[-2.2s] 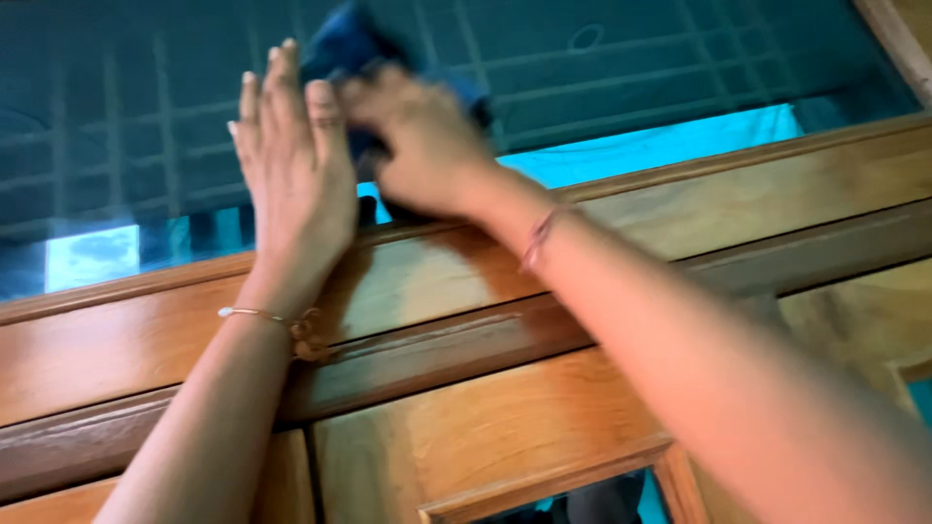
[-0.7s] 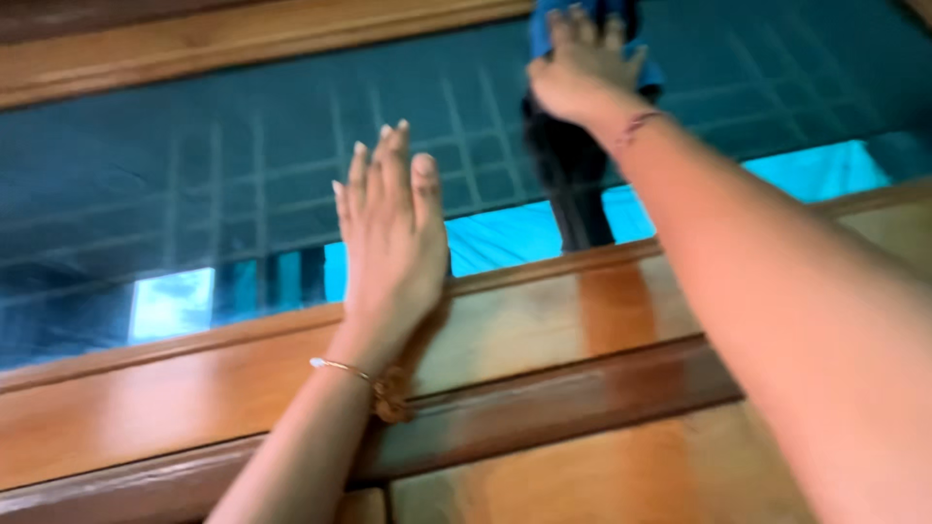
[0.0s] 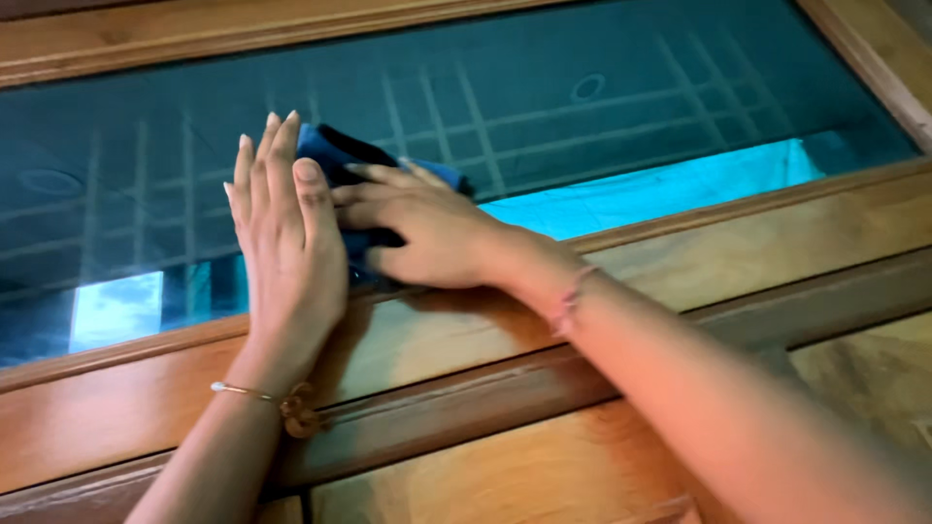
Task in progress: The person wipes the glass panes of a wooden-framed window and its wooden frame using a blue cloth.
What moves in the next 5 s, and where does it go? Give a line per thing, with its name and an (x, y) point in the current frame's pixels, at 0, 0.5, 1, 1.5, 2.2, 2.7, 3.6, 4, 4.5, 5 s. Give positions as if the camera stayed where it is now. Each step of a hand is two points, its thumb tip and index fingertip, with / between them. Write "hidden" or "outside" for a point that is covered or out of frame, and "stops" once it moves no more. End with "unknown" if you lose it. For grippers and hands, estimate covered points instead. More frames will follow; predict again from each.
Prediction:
blue cloth with black trim: (371, 182) (447, 150) (406, 67) (278, 60) (222, 172) (246, 91) (22, 174) (139, 220) (208, 227) (226, 185)
left hand: (321, 166)/(303, 111) (433, 178)/(415, 114) (407, 78)/(401, 37) (276, 81)/(262, 27) (239, 214)/(216, 150) (282, 107)/(247, 53) (51, 197)/(1, 141) (157, 252)/(122, 183) (211, 250)/(192, 194) (209, 223)/(215, 154)
right hand: (366, 258)/(326, 209) (468, 181)/(504, 129) (481, 191)/(501, 186) (482, 195)/(499, 190) (466, 188)/(478, 178) (339, 200)/(338, 119) (304, 212)/(319, 133) (181, 297)/(169, 196) (185, 275)/(179, 224) (278, 207)/(232, 186)

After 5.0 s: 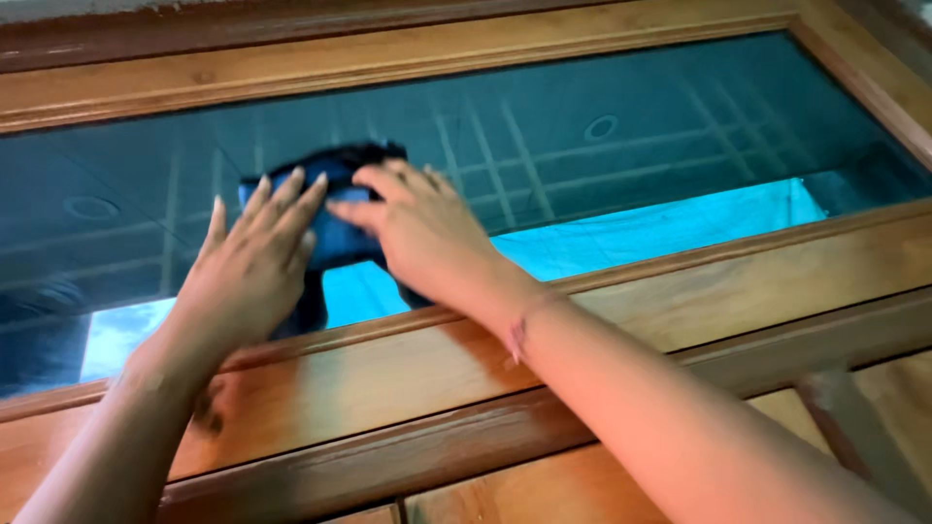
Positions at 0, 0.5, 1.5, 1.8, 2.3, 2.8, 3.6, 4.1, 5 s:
blue cloth with black trim: (328, 207) (342, 103) (533, 215) (536, 111) (557, 115) (599, 191) outside outside outside
left hand: (308, 241)/(317, 179) (322, 128)/(334, 80) (521, 242)/(519, 187) (530, 132)/(528, 89) (541, 142)/(546, 92) (595, 226)/(606, 161) outside outside outside
right hand: (375, 227)/(335, 207) (376, 127)/(346, 100) (584, 246)/(548, 216) (588, 137)/(548, 111) (578, 151)/(573, 94) (600, 235)/(607, 167) outside outside outside

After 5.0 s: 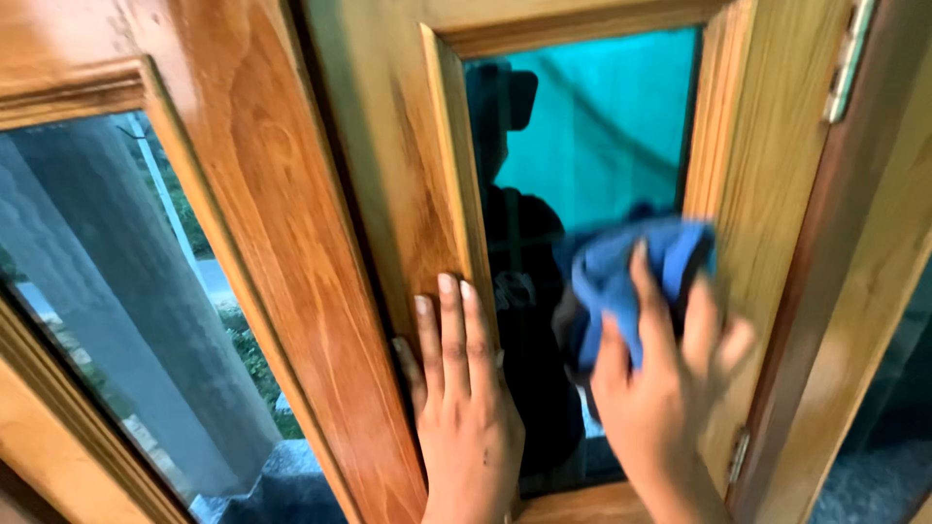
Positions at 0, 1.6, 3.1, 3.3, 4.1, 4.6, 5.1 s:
blue cloth with black trim: (633, 284) (625, 451) hidden (605, 522) outside outside outside
left hand: (490, 360)/(462, 293) (539, 464)/(538, 426) (549, 513)/(543, 496) outside/(543, 491) outside (921, 472)/outside (929, 396)/outside
right hand: (608, 305)/(628, 253) (596, 474)/(619, 438) unknown

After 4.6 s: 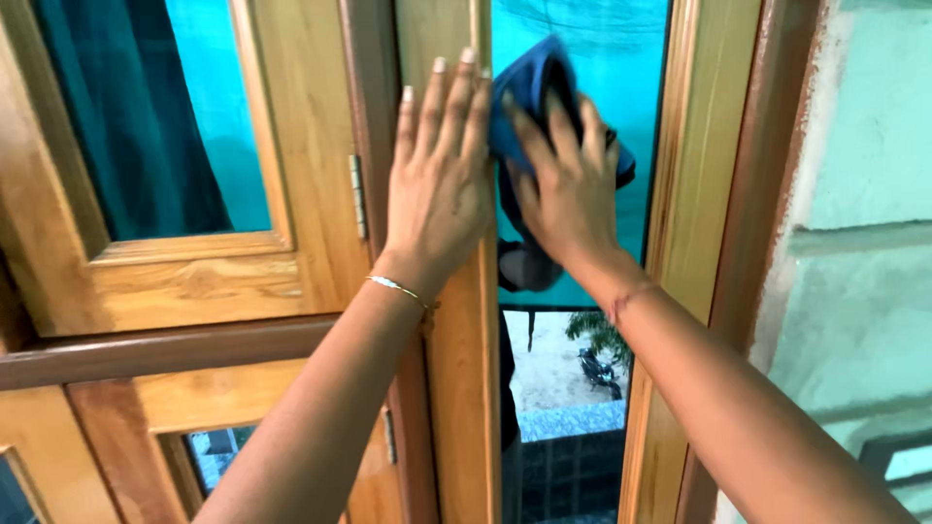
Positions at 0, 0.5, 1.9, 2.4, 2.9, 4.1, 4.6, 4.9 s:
blue cloth with black trim: (550, 116) outside hidden outside hidden outside outside outside
left hand: (475, 153)/(478, 68) (486, 81)/(482, 26) outside outside outside outside outside outside
right hand: (523, 166)/(512, 104) (544, 27)/outside unknown

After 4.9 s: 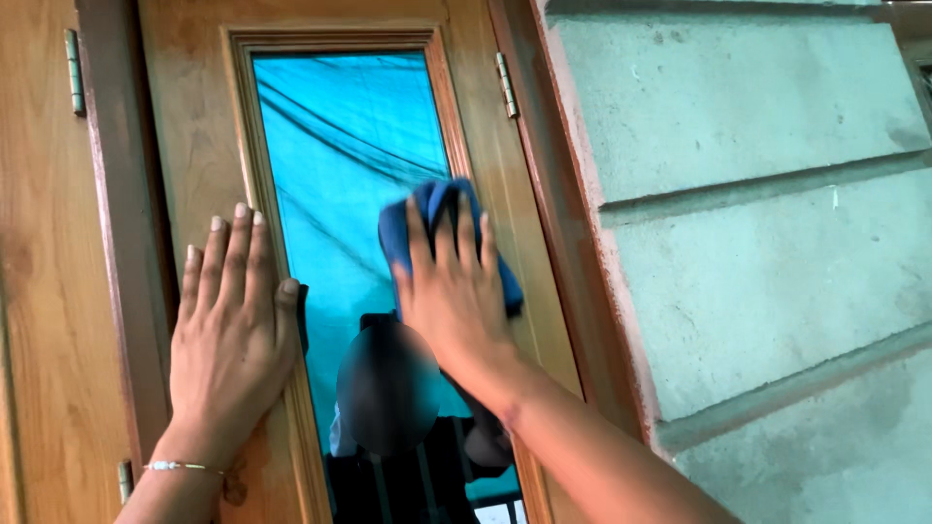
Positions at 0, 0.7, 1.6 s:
blue cloth with black trim: (444, 245) (452, 297) (383, 463)
left hand: (287, 282)/(255, 216) (301, 364)/(266, 296) outside/(283, 450)
right hand: (390, 268)/(409, 199) (396, 313)/(426, 244) outside/(329, 463)

